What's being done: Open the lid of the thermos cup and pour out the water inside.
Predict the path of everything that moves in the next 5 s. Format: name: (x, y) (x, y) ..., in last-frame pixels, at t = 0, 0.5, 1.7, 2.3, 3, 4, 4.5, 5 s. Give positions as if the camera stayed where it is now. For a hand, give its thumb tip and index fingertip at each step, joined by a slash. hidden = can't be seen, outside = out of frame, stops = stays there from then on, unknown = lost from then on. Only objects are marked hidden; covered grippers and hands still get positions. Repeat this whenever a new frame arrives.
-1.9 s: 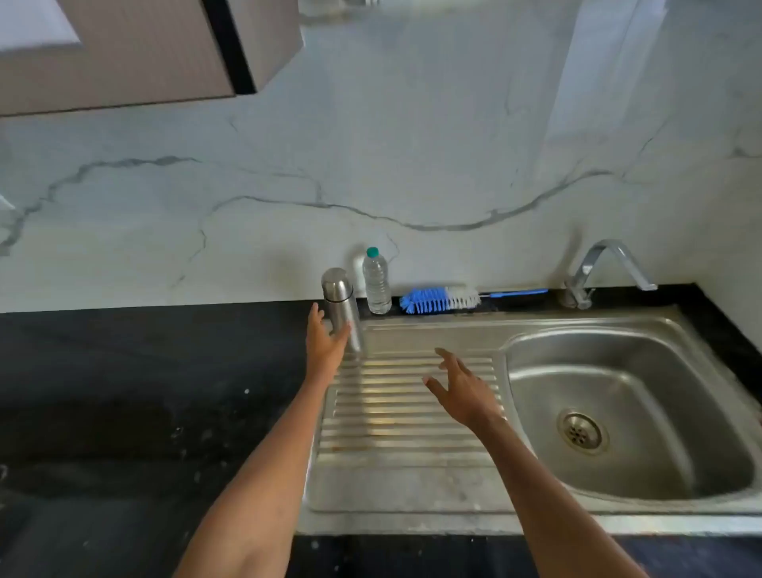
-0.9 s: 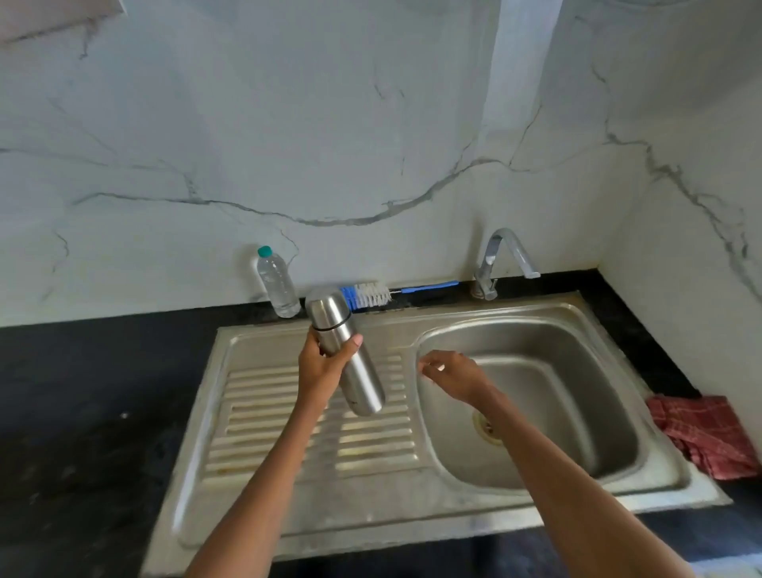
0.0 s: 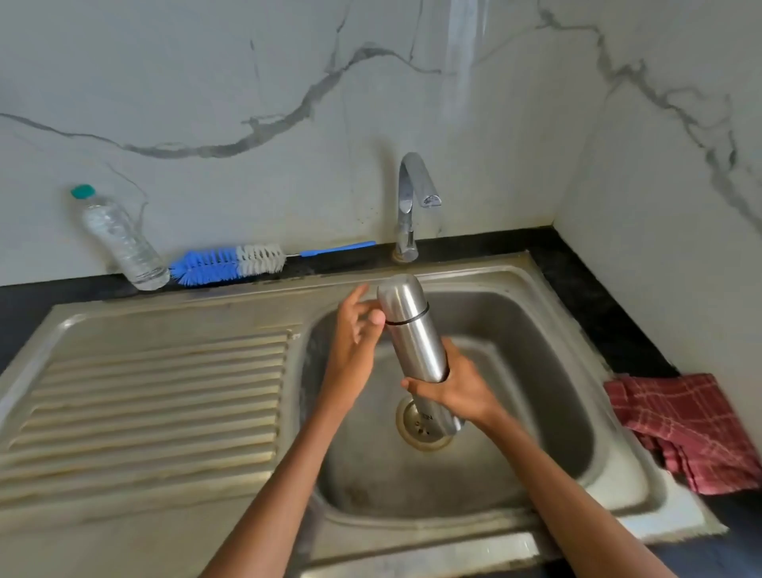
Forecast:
steel thermos body: (426, 369) (441, 372) (454, 342) (442, 335) (446, 342) (413, 372) (417, 367) (427, 373)
steel cup lid: (401, 298) (407, 306) (426, 293) (407, 306) (344, 348) (238, 366) (248, 398) (248, 398)
black thermos stopper: hidden hidden hidden hidden (397, 295) (357, 313) (365, 308) (374, 307)
left hand: (388, 309)/(375, 287) (428, 289)/(414, 276) (420, 277)/(414, 260) (415, 280)/(397, 272) (322, 312)/(329, 315) (256, 351)/(222, 330) (298, 332)/(282, 306) (396, 301)/(400, 299)
right hand: (403, 385)/(420, 346) (409, 380)/(418, 337) (427, 351)/(454, 310) (421, 357)/(444, 309) (421, 363)/(441, 313) (385, 388)/(402, 334) (389, 385)/(407, 332) (395, 388)/(405, 340)

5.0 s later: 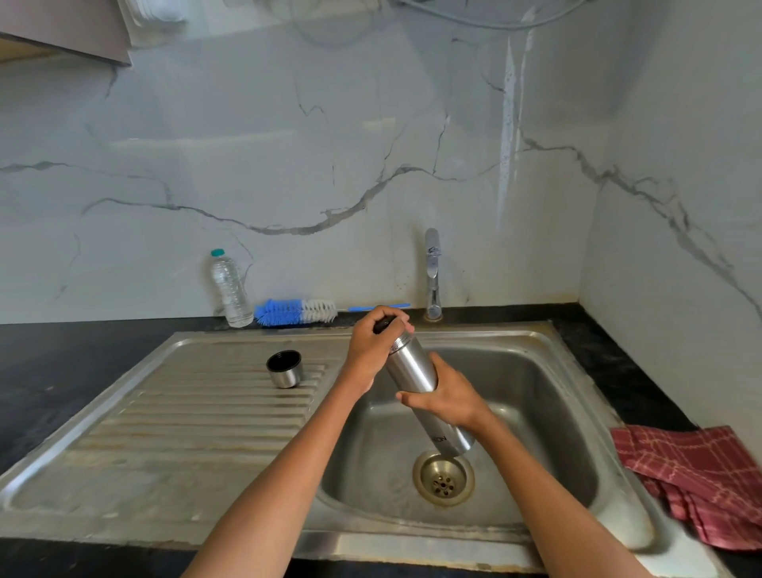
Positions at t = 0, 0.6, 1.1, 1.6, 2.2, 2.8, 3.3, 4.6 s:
steel thermos body: (429, 393) (434, 382) (433, 380) (435, 375) (432, 375) (420, 382) (415, 396) (459, 393)
black thermos stopper: (386, 325) (401, 320) (400, 319) (391, 324) (382, 323) (318, 348) (268, 400) (269, 405)
left hand: (403, 323)/(406, 321) (406, 318)/(406, 305) (405, 316)/(404, 303) (404, 312)/(398, 306) (398, 304)/(392, 311) (316, 339)/(318, 336) (289, 400)/(258, 380) (337, 366)/(341, 362)
right hand: (397, 398)/(414, 366) (407, 385)/(433, 351) (409, 384)/(435, 351) (409, 386)/(435, 345) (408, 388)/(432, 346) (395, 393)/(421, 357) (389, 409)/(414, 367) (448, 415)/(446, 368)

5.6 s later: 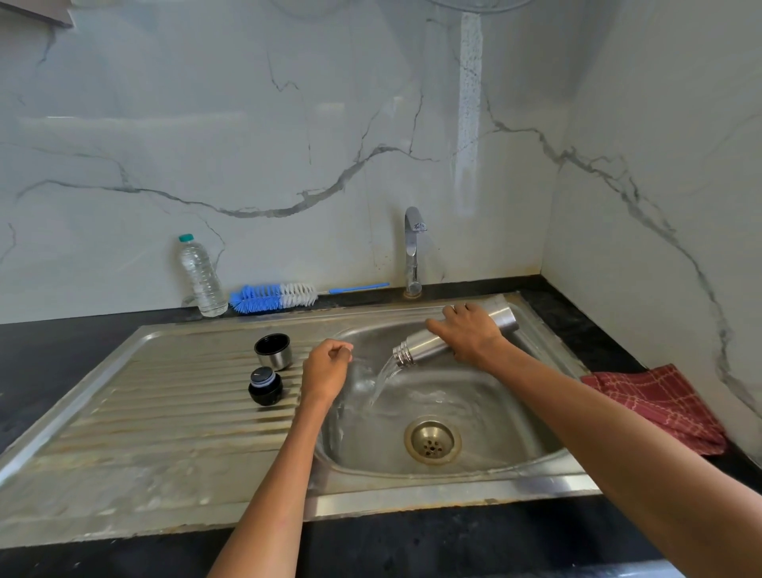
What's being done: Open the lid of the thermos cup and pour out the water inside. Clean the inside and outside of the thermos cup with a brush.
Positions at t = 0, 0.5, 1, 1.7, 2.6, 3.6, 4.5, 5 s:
steel thermos body: (456, 335) (445, 313) (448, 298) (448, 309) (437, 326) (384, 359) (346, 350) (345, 351)
blue and white bottle brush: (283, 297) (283, 297) (283, 297) (283, 297) (283, 297) (283, 297) (284, 295) (299, 288)
left hand: (345, 348)/(354, 347) (342, 349)/(352, 350) (342, 350)/(353, 350) (346, 350)/(356, 349) (357, 349)/(364, 347) (390, 336)/(369, 327) (349, 316)/(331, 309) (354, 316)/(333, 309)
right hand: (458, 344)/(433, 319) (461, 327)/(423, 311) (472, 305)/(421, 298) (474, 317)/(424, 307) (421, 352)/(436, 304) (385, 361)/(387, 339) (362, 295)/(358, 281) (376, 291)/(374, 286)

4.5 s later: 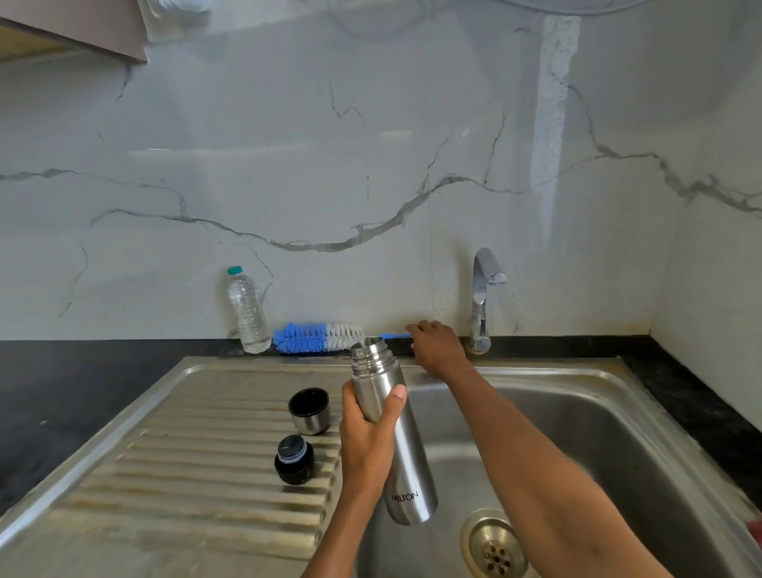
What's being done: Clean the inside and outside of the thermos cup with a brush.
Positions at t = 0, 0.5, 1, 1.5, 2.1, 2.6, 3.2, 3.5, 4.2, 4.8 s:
steel thermos body: (394, 434) (393, 434) (423, 451) (424, 452) (425, 454) (438, 463) (443, 462) (433, 463) (432, 446) (432, 436)
blue and white bottle brush: (330, 337) (345, 333) (407, 329) (410, 317) (401, 329) (483, 373) (581, 362) (452, 339) (406, 343) (514, 337)
chrome faucet lever: (479, 328) (479, 328) (479, 328) (481, 325) (475, 334) (482, 345) (482, 345) (480, 343) (475, 341) (475, 347)
left hand: (400, 391)/(379, 373) (408, 389)/(382, 374) (446, 416)/(421, 388) (446, 419)/(423, 391) (454, 421)/(428, 395) (478, 443)/(446, 394) (483, 427)/(448, 397) (470, 427)/(438, 395) (467, 417)/(438, 385) (473, 422)/(433, 378)
right hand: (417, 344)/(413, 326) (434, 343)/(432, 336) (492, 351)/(499, 318) (492, 341)/(483, 321) (481, 351)/(479, 326) (572, 389)/(571, 391) (667, 400)/(652, 408) (527, 357)/(527, 332) (473, 350)/(459, 341) (605, 365)/(607, 382)

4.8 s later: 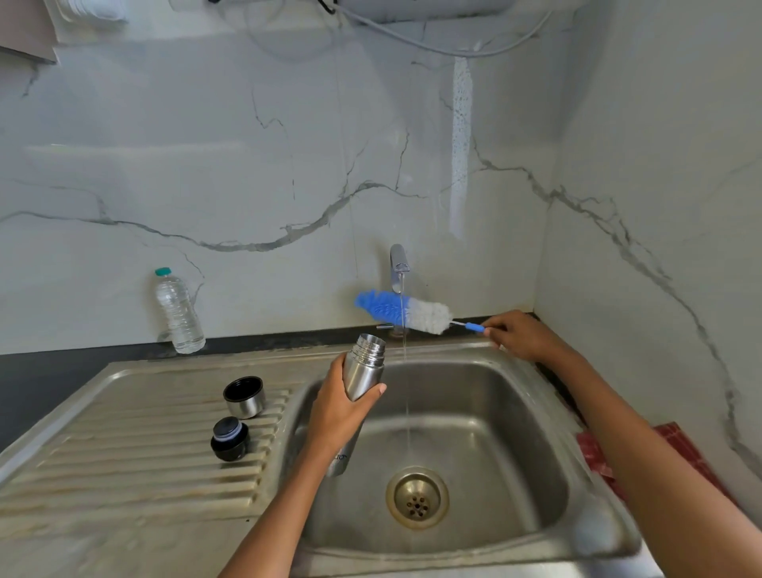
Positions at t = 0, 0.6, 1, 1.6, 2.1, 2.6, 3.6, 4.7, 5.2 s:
steel thermos body: (352, 403) (386, 397) (386, 369) (381, 359) (359, 397) (357, 409) (364, 409) (362, 390) (353, 401)
blue and white bottle brush: (410, 312) (481, 344) (479, 339) (481, 339) (436, 341) (383, 317) (451, 334) (455, 349) (442, 341)
left hand: (385, 386)/(354, 355) (420, 381)/(389, 355) (415, 373)/(387, 343) (406, 368)/(381, 330) (387, 380)/(361, 361) (385, 390)/(357, 371) (395, 388)/(367, 370) (389, 389)/(371, 356) (381, 404)/(365, 365)
right hand: (487, 333)/(487, 346) (566, 402)/(565, 408) (571, 405)/(559, 407) (582, 396)/(563, 396) (519, 377)/(513, 371) (451, 342)/(454, 349) (521, 376)/(542, 403) (550, 385)/(544, 378) (546, 322)/(524, 313)

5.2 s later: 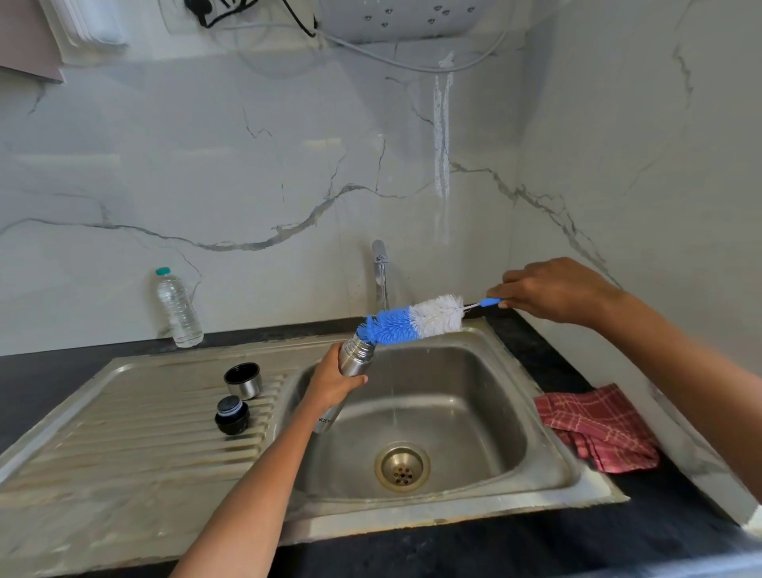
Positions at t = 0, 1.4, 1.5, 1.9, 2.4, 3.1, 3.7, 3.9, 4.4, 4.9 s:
steel thermos body: (342, 380) (348, 385) (347, 384) (354, 385) (357, 379) (374, 379) (361, 384) (369, 384) (369, 380) (357, 376)
blue and white bottle brush: (416, 321) (417, 326) (415, 327) (410, 346) (402, 340) (416, 343) (409, 353) (416, 358) (410, 352) (419, 348)
left hand: (366, 382)/(352, 349) (374, 396)/(361, 362) (373, 395)/(361, 360) (389, 395)/(374, 358) (387, 388)/(374, 350) (400, 392)/(391, 351) (395, 396)/(382, 356) (402, 397)/(390, 358) (396, 395)/(385, 355) (389, 391)/(378, 348)
right hand: (501, 300)/(484, 294) (478, 269)/(473, 270) (476, 272)/(475, 275) (454, 315)/(468, 317) (435, 315)/(442, 311) (435, 335)/(444, 325) (434, 334)/(452, 340) (423, 347)/(441, 358) (432, 341)/(429, 333) (450, 331)/(463, 342)

